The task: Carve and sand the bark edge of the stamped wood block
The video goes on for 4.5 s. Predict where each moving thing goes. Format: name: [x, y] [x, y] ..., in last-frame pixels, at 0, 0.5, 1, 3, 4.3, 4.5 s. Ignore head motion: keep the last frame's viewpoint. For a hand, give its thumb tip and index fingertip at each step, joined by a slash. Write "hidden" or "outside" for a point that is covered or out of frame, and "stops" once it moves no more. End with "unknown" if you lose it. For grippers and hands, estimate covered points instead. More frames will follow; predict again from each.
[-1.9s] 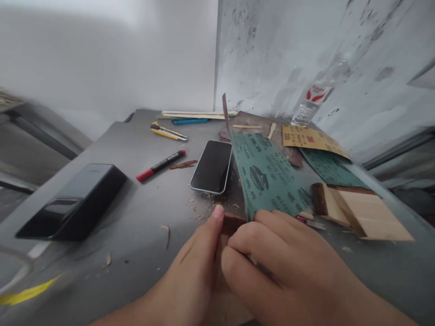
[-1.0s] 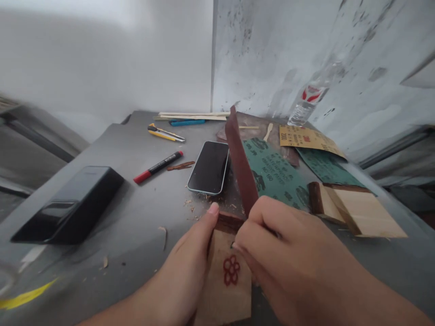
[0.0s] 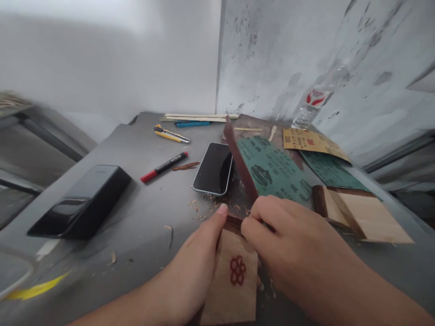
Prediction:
wood block with red flower stamp: [233, 272] [227, 277] [233, 273] [247, 228] [222, 248] [223, 252]
green-backed maroon sandpaper sheet: [266, 170] [263, 170] [267, 173] [368, 121] [267, 164] [267, 169]
left hand: [231, 207]/[242, 237] [231, 206]/[260, 228] [233, 205]/[247, 236] [244, 242]/[254, 200] [209, 197]/[245, 206] [214, 198]/[256, 204]
right hand: [263, 239]/[254, 254] [240, 247]/[244, 275] [275, 259]/[268, 277] [371, 173]/[378, 143] [280, 234]/[259, 247] [275, 239]/[262, 257]

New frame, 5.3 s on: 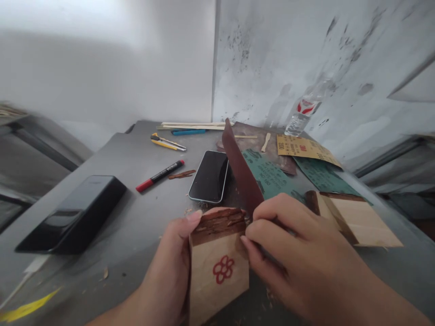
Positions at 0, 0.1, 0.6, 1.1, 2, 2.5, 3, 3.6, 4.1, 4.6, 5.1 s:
left hand: [213, 210]/[247, 213] [209, 212]/[244, 214] [208, 213]/[242, 211] [214, 211]/[247, 213] [213, 212]/[253, 211] [199, 207]/[238, 212] [200, 207]/[235, 207] [219, 216]/[243, 211] [219, 214]/[250, 213] [223, 209]/[258, 217] [224, 210]/[259, 220]
right hand: [254, 235]/[256, 251] [252, 235]/[252, 246] [256, 238]/[253, 247] [246, 250]/[247, 263] [245, 252]/[248, 265] [265, 254]/[236, 252] [278, 246]/[259, 260] [258, 253]/[247, 264] [262, 256]/[245, 269] [259, 261]/[249, 279] [258, 257]/[247, 274]

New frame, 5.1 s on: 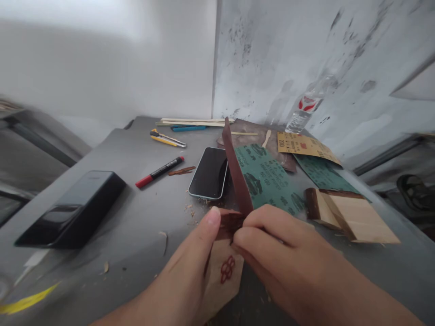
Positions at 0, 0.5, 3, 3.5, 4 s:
wood block with red flower stamp: [223, 266] [220, 257] [200, 237] [207, 245] [214, 253]
left hand: [225, 206]/[260, 216] [214, 197]/[246, 209] [182, 184]/[231, 202] unknown
right hand: [258, 253]/[247, 269] [253, 231]/[247, 247] [261, 258]/[237, 272] [250, 260]/[243, 286] [249, 236]/[241, 254]

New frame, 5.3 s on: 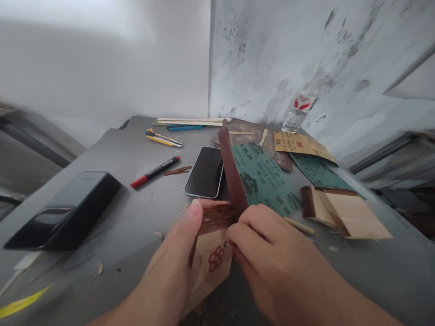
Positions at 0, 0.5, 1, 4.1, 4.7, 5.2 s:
wood block with red flower stamp: [211, 257] [205, 252] [208, 255] hidden [206, 250] [212, 248]
green-backed maroon sandpaper sheet: [256, 177] [256, 179] [255, 179] [277, 199] [277, 180] [275, 197]
left hand: [206, 195]/[239, 208] [199, 195]/[230, 204] [202, 198]/[233, 207] unknown
right hand: [242, 251]/[235, 268] [245, 241]/[236, 262] [246, 241]/[238, 265] [230, 261]/[217, 276] [251, 222]/[240, 233] [221, 271]/[219, 290]

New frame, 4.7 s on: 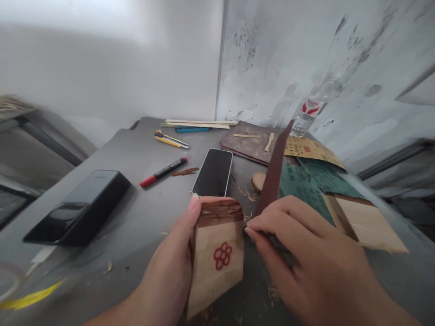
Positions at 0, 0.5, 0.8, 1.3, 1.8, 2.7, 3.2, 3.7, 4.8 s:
green-backed maroon sandpaper sheet: [289, 186] [286, 203] [288, 203] [294, 189] [290, 197] [279, 173] stops
wooden-handled carving knife: hidden [340, 274] [340, 274] hidden hidden hidden [309, 215] [289, 214] [235, 262]
left hand: [205, 195]/[238, 206] [216, 206]/[254, 212] [219, 212]/[250, 216] [199, 193]/[231, 196] [203, 194]/[238, 203] [206, 193]/[241, 211] [208, 195]/[237, 207] [208, 195]/[242, 211] [209, 198]/[249, 214]
right hand: [263, 227]/[252, 238] [233, 276]/[229, 295] [248, 249]/[241, 276] [255, 235]/[246, 248] [252, 253]/[244, 271] [300, 228]/[297, 232] [315, 219]/[308, 217] [305, 219]/[303, 231] [245, 262]/[241, 273]

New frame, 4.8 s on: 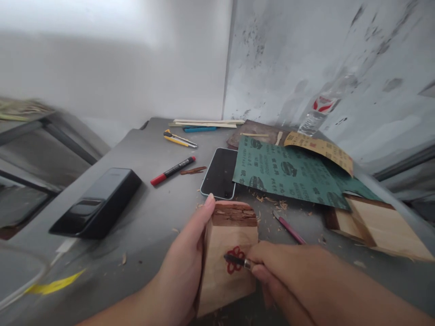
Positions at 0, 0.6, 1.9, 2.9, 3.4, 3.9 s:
wood block with red flower stamp: [229, 254] [233, 264] [227, 252] [229, 259] [237, 265] [234, 263]
wooden-handled carving knife: [245, 263] [245, 269] [242, 273] [242, 285] [241, 291] hidden
left hand: [219, 197]/[260, 215] [224, 203]/[256, 213] [215, 193]/[243, 213] [212, 204]/[248, 210] [225, 207]/[255, 217] [222, 201]/[242, 209]
right hand: [255, 263]/[251, 274] [263, 260]/[246, 279] [265, 262]/[254, 288] [251, 276]/[251, 286] [265, 285]/[261, 322] unknown

